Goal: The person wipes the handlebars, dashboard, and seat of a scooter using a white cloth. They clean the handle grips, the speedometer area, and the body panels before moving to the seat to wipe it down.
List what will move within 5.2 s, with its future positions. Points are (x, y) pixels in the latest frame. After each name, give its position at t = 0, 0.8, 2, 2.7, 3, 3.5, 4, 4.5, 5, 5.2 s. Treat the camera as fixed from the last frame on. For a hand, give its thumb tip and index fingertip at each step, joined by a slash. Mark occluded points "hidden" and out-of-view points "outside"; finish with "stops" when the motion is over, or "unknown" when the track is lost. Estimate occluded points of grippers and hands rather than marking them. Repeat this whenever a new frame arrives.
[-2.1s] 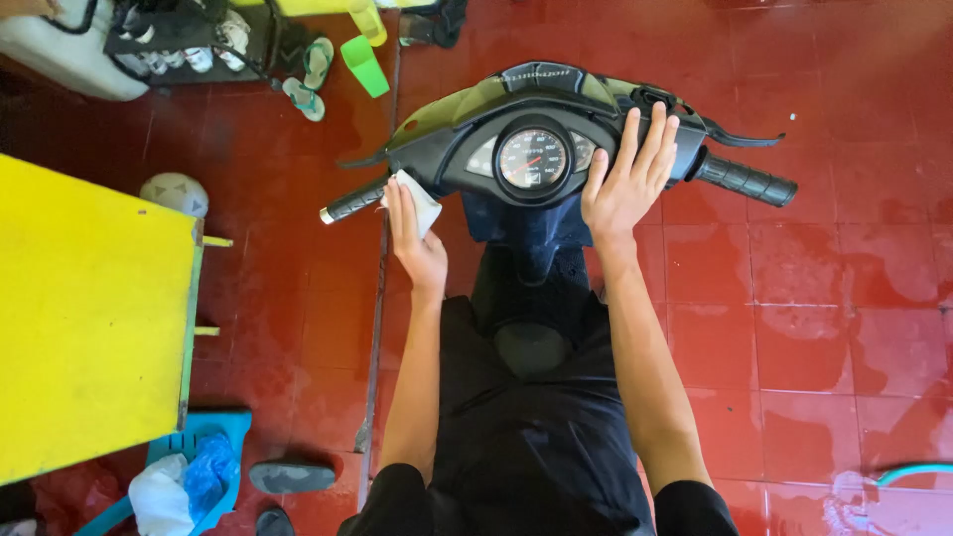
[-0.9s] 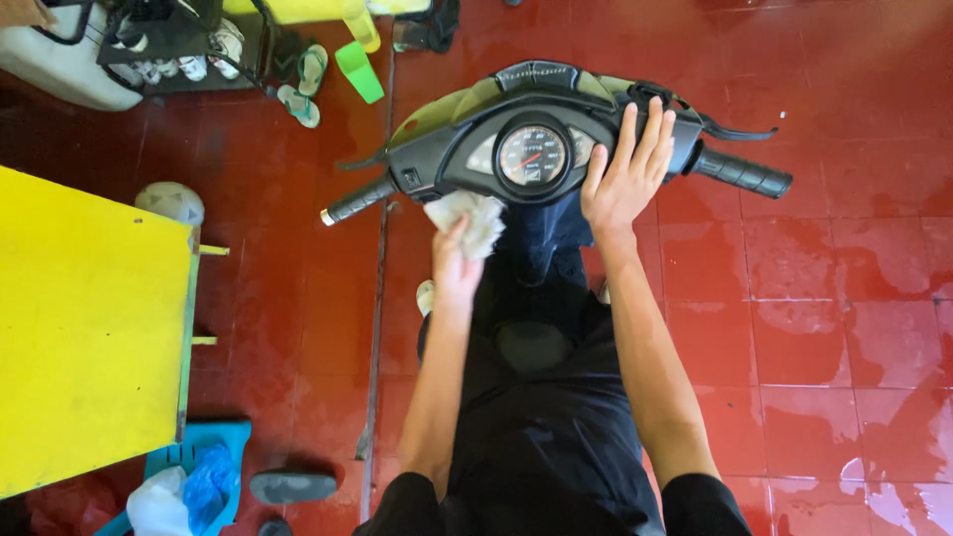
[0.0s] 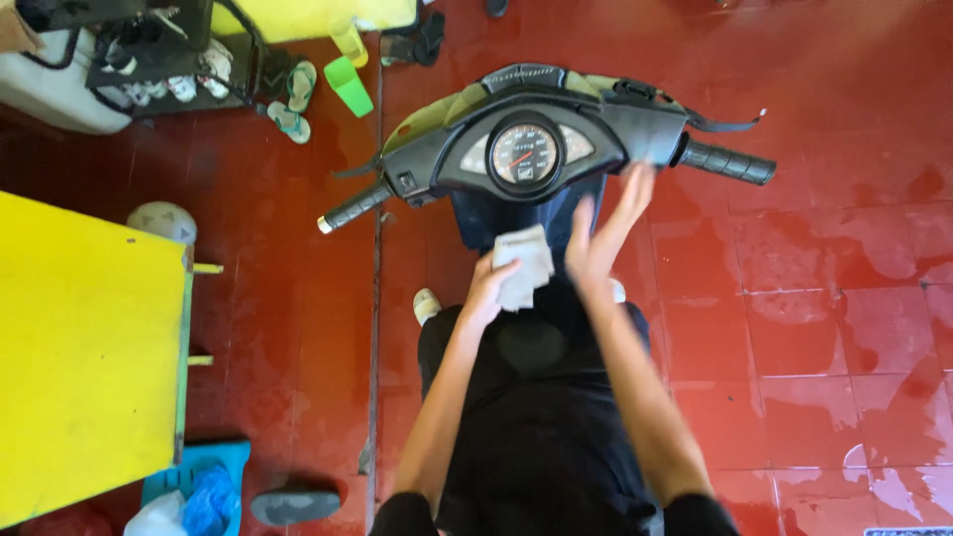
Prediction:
white cloth: (523, 264) (472, 158) (565, 133) (494, 141) (537, 125) (535, 137) (533, 207) (524, 183) (672, 141) (643, 144)
left hand: (520, 263)/(517, 246) (423, 128)/(418, 109) (449, 137)/(422, 114) stops
right hand: (579, 194)/(631, 165) (464, 174)/(431, 151) (567, 135)/(537, 107) (493, 142)/(471, 125) (541, 125)/(519, 105) (531, 137)/(509, 116) (548, 214)/(537, 196) (522, 186)/(492, 169) (671, 157)/(684, 112) (626, 161)/(620, 113)

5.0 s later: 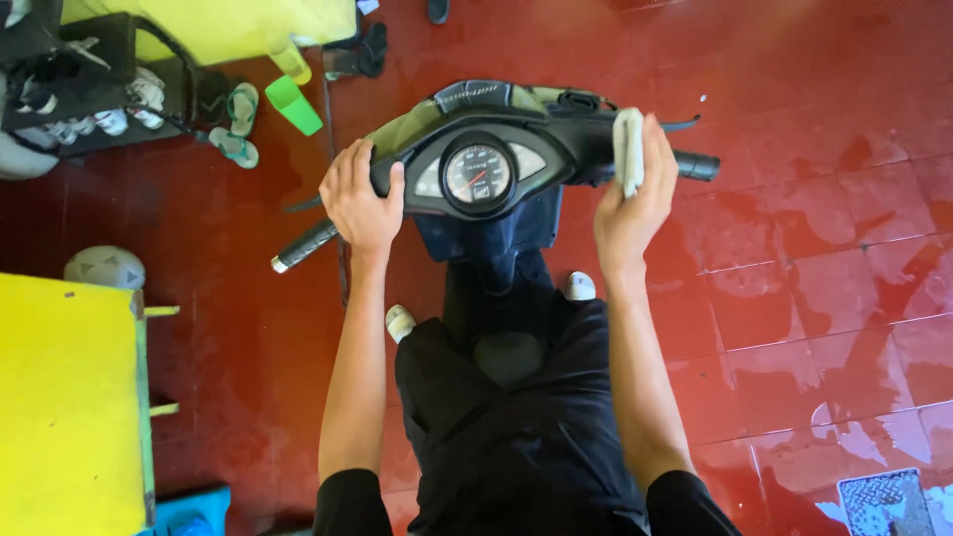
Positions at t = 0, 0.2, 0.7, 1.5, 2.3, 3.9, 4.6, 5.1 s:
white cloth: (628, 150) (600, 153) (490, 258) (505, 214) (603, 165) (552, 214) stops
left hand: (403, 159)/(373, 140) (403, 158)/(372, 138) (398, 157)/(370, 140) (397, 162)/(368, 141) (405, 158)/(375, 138) (407, 162)/(378, 141) (502, 273)/(496, 284) unknown
right hand: (629, 165)/(637, 123) (586, 169)/(574, 125) (497, 276)/(488, 237) (494, 253)/(476, 202) (577, 193)/(589, 142) (557, 206)/(559, 201) (558, 198)/(565, 195) (552, 195)/(563, 187)

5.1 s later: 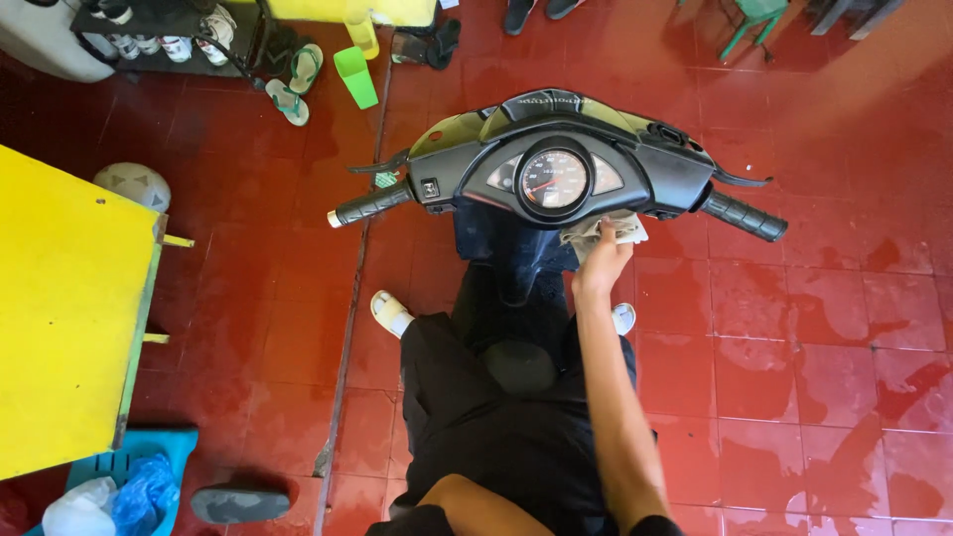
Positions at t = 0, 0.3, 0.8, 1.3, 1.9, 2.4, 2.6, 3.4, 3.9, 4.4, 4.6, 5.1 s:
white cloth: (605, 232) (622, 237) (618, 176) (606, 181) (605, 196) (581, 197) (572, 221) (577, 180) (581, 191) (583, 183) (580, 194) (578, 199)
right hand: (606, 217)/(616, 213) (616, 237)/(629, 224) (595, 190)/(617, 155) (569, 186)/(594, 148) (606, 208)/(617, 177) (569, 216)/(554, 171) (561, 237)/(547, 192) (552, 192)/(543, 160) (575, 204)/(544, 174) (552, 194)/(545, 167) (553, 201)/(542, 173) (552, 209)/(542, 189)

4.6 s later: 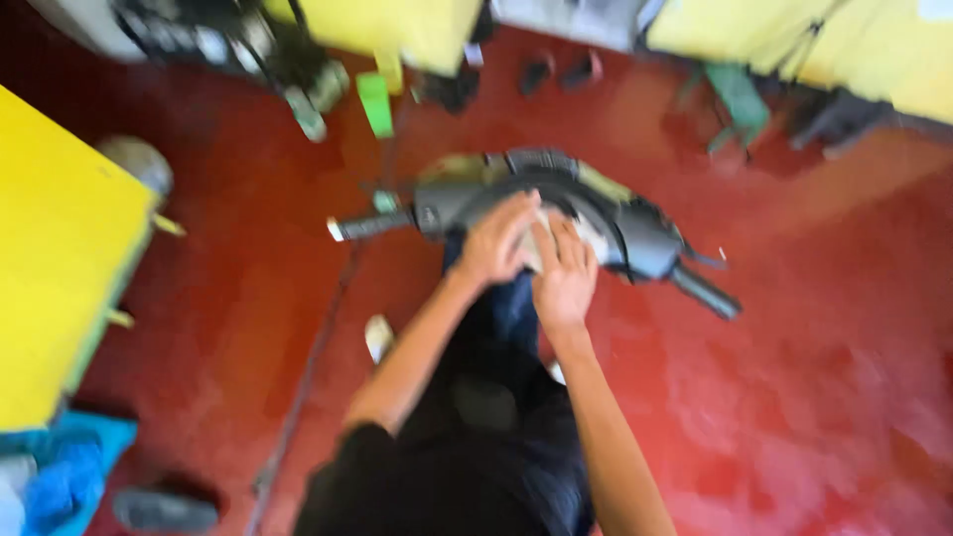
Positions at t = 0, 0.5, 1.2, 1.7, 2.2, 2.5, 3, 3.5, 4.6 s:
white cloth: (563, 241) (560, 245) (570, 228) (565, 256) (567, 240) (563, 260) (577, 234) (538, 301) (573, 300)
left hand: (530, 252)/(535, 203) (546, 262)/(541, 206) (542, 243)/(537, 196) (538, 260)/(546, 198) (535, 258)/(533, 191) (540, 260)/(539, 194) (534, 251)/(537, 198) (532, 259)/(528, 181) (533, 246)/(523, 196)
right hand: (538, 243)/(532, 216) (536, 250)/(530, 230) (542, 242)/(541, 211) (543, 267)/(548, 235) (545, 246)/(539, 221) (542, 263)/(537, 243) (564, 256)/(562, 207) (543, 320)/(554, 281) (566, 313)/(582, 290)

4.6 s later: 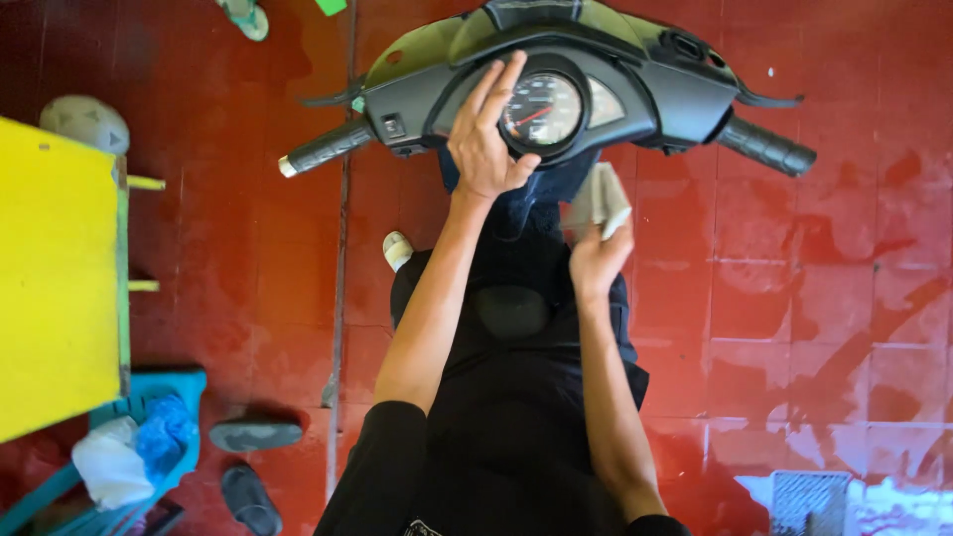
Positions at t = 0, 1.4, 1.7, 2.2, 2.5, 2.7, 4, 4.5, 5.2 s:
white cloth: (599, 203) (721, 89) outside (585, 3) (547, 35) (541, 109) (543, 204) (517, 194) (515, 136)
left hand: (537, 150)/(512, 82) (548, 156)/(536, 104) (546, 136)/(533, 103) (549, 166)/(536, 104) (540, 151)/(533, 99) (496, 122)/(487, 78) (562, 183)/(529, 152) (528, 207)/(530, 176) (522, 167)/(452, 95)
right hand: (592, 219)/(609, 187) (704, 100)/(729, 31) (618, 11)/outside (564, 21)/outside (558, 67)/(544, 22) (553, 96)/(554, 55) (580, 148)/(576, 115) (530, 189)/(525, 171) (527, 122)/(538, 101)

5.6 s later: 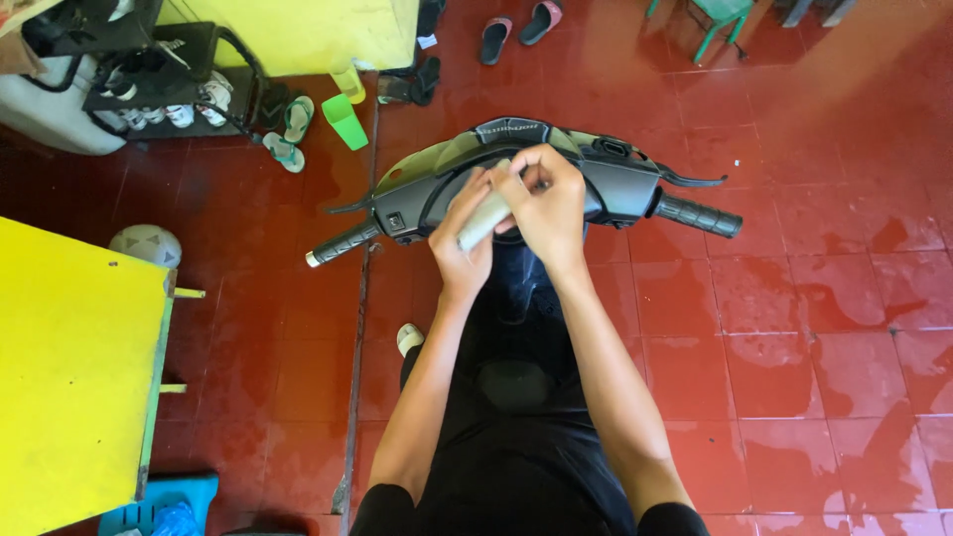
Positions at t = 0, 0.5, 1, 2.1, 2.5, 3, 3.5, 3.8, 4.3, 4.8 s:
white cloth: (485, 214) (451, 101) (504, 130) (480, 125) (471, 134) (428, 96) (437, 151) (426, 178) (398, 130) (409, 160)
left hand: (506, 211)/(488, 187) (454, 119)/(445, 88) (494, 147)/(503, 120) (474, 138)/(471, 125) (461, 149)/(457, 132) (429, 120)/(431, 107) (431, 172)/(429, 167) (416, 200)/(418, 191) (394, 154)/(402, 127) (406, 181)/(405, 166)
right hand: (500, 171)/(510, 171) (545, 154)/(557, 135) stops

